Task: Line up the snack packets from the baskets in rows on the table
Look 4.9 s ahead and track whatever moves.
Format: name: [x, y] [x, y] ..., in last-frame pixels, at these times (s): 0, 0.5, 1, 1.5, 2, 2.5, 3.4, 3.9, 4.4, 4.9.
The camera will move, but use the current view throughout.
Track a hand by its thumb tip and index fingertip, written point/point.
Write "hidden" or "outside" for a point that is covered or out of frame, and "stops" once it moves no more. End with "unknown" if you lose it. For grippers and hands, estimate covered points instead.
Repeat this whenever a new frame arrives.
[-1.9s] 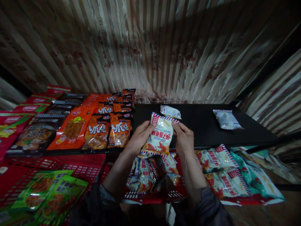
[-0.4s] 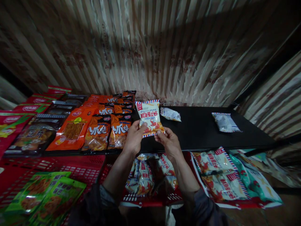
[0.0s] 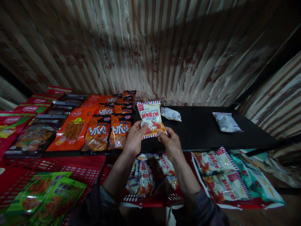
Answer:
white snack packet with striped edges: [151, 119] [153, 119] [153, 117] [145, 123] [142, 125] [153, 137] [160, 133] [156, 129] [153, 126] [148, 124]
left hand: [151, 123]/[148, 122] [152, 124]/[145, 119] [148, 123]/[145, 118] [141, 116]/[142, 115] [137, 116]/[141, 117] [153, 123]/[156, 126] [160, 137]/[158, 131] [155, 129]/[153, 128] [152, 126]/[150, 126] [148, 124]/[145, 125]
right hand: [158, 131]/[160, 129] [162, 130]/[164, 127] [159, 135]/[158, 129] [149, 144]/[143, 137] [150, 142]/[147, 132] [161, 127]/[158, 125] [169, 123]/[166, 124] [168, 123]/[165, 122] [161, 126]/[163, 123] [159, 128]/[161, 123]

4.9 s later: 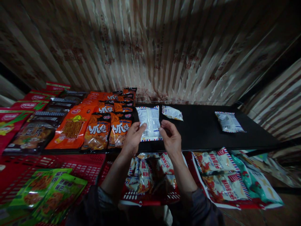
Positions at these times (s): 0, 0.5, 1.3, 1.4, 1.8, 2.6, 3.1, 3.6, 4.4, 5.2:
white snack packet with striped edges: [149, 123] [150, 120] [161, 118] [161, 119] [159, 119] [158, 118] [154, 122] [152, 123] [152, 111] [143, 105]
left hand: [149, 123]/[146, 124] [147, 121]/[147, 121] [151, 126]/[148, 124] [154, 128]/[151, 125] [153, 129]/[150, 126] [151, 131]/[151, 126] [149, 127]/[149, 127] [146, 128]/[147, 128] [151, 124]/[147, 116] [144, 113]/[144, 110]
right hand: [160, 128]/[162, 122] [155, 132]/[156, 120] [165, 126]/[165, 122] [165, 126]/[164, 123] [165, 125]/[164, 123] [162, 127]/[163, 122] [159, 129]/[160, 123] [157, 130]/[158, 125] [154, 119]/[155, 116] [147, 110]/[148, 106]

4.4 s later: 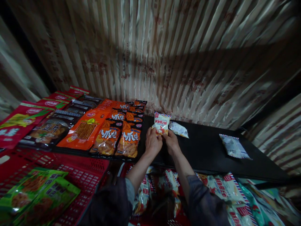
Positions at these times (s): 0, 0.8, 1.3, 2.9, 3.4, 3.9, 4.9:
white snack packet with striped edges: [161, 124] [152, 117] [151, 116] [155, 116] stops
white snack packet with striped edges: [179, 129] [179, 129] [179, 129] [177, 128] [173, 130] [158, 148] [166, 149]
left hand: [159, 136]/[156, 128] [153, 125]/[153, 122] [152, 125]/[151, 123] [168, 131]/[169, 129] [168, 132]/[170, 130] [161, 148]/[151, 136] [165, 148]/[162, 136]
right hand: [163, 132]/[163, 129] [155, 123]/[156, 119] [155, 122]/[156, 119] [181, 132]/[186, 126] [178, 137]/[177, 134] [166, 152]/[163, 149] [177, 141]/[175, 141]

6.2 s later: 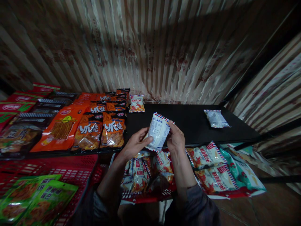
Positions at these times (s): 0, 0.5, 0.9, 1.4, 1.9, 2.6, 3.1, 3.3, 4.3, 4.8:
white snack packet with striped edges: [158, 132] [152, 124] [139, 117] [134, 124] [133, 126] [133, 132] [134, 133] [134, 133] [140, 132] [141, 133]
left hand: [154, 139]/[154, 129] [148, 131]/[145, 124] [139, 124]/[131, 118] [122, 116]/[126, 119] [117, 118]/[119, 121] [121, 122]/[119, 122] [120, 121]/[119, 123] [120, 121]/[119, 123] [124, 121]/[122, 123] [127, 123]/[125, 125]
right hand: [168, 120]/[168, 123] [168, 119]/[165, 121] [143, 133]/[146, 135] [140, 135]/[145, 138] [143, 134]/[145, 134] [144, 140]/[144, 138] [151, 133]/[152, 140] [151, 133]/[152, 140] [159, 131]/[160, 135] [160, 129]/[160, 133]

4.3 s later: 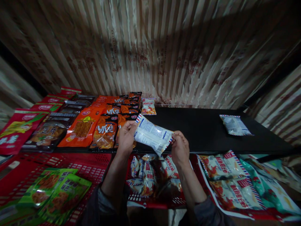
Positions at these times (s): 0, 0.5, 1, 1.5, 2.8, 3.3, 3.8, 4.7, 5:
white snack packet with striped edges: [153, 135] [154, 135] [147, 136] [145, 137] [162, 130] [155, 135] [153, 138] [155, 112] [152, 112]
left hand: [139, 123]/[136, 125] [142, 125]/[139, 127] [138, 126]/[136, 127] [136, 127]/[134, 128] [160, 135]/[155, 122] [153, 126]/[153, 126] [149, 125]/[149, 128] [155, 125]/[153, 115] [154, 123]/[151, 115]
right hand: [172, 135]/[173, 138] [174, 132]/[173, 137] [163, 143]/[151, 137] [152, 150]/[148, 138] [166, 133]/[164, 130] [160, 136]/[158, 133] [158, 136]/[155, 136] [156, 112]/[157, 112] [153, 110]/[154, 110]

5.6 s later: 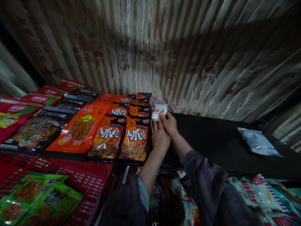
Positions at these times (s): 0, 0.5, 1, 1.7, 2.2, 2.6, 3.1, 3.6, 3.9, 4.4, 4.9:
white snack packet with striped edges: hidden hidden hidden hidden [187, 210] [187, 210] [184, 218] [186, 182] [184, 177] [179, 162] [177, 148]
left hand: [162, 131]/[159, 120] [163, 130]/[159, 121] [163, 130]/[159, 121] [168, 134]/[169, 127] [170, 192]/[174, 192] [183, 221]/[181, 213] [183, 211]/[181, 212] [192, 158]/[183, 158] [189, 149]/[178, 152] [179, 147]/[170, 146] [171, 138]/[163, 139]
right hand: [161, 114]/[161, 114] [161, 114]/[162, 116] [160, 116]/[164, 112] [168, 123]/[167, 120] [176, 180]/[169, 182] [184, 186]/[172, 181] [187, 185]/[180, 188] [213, 184]/[190, 165] [201, 176]/[185, 154] [200, 157]/[187, 146] [200, 147]/[189, 138]

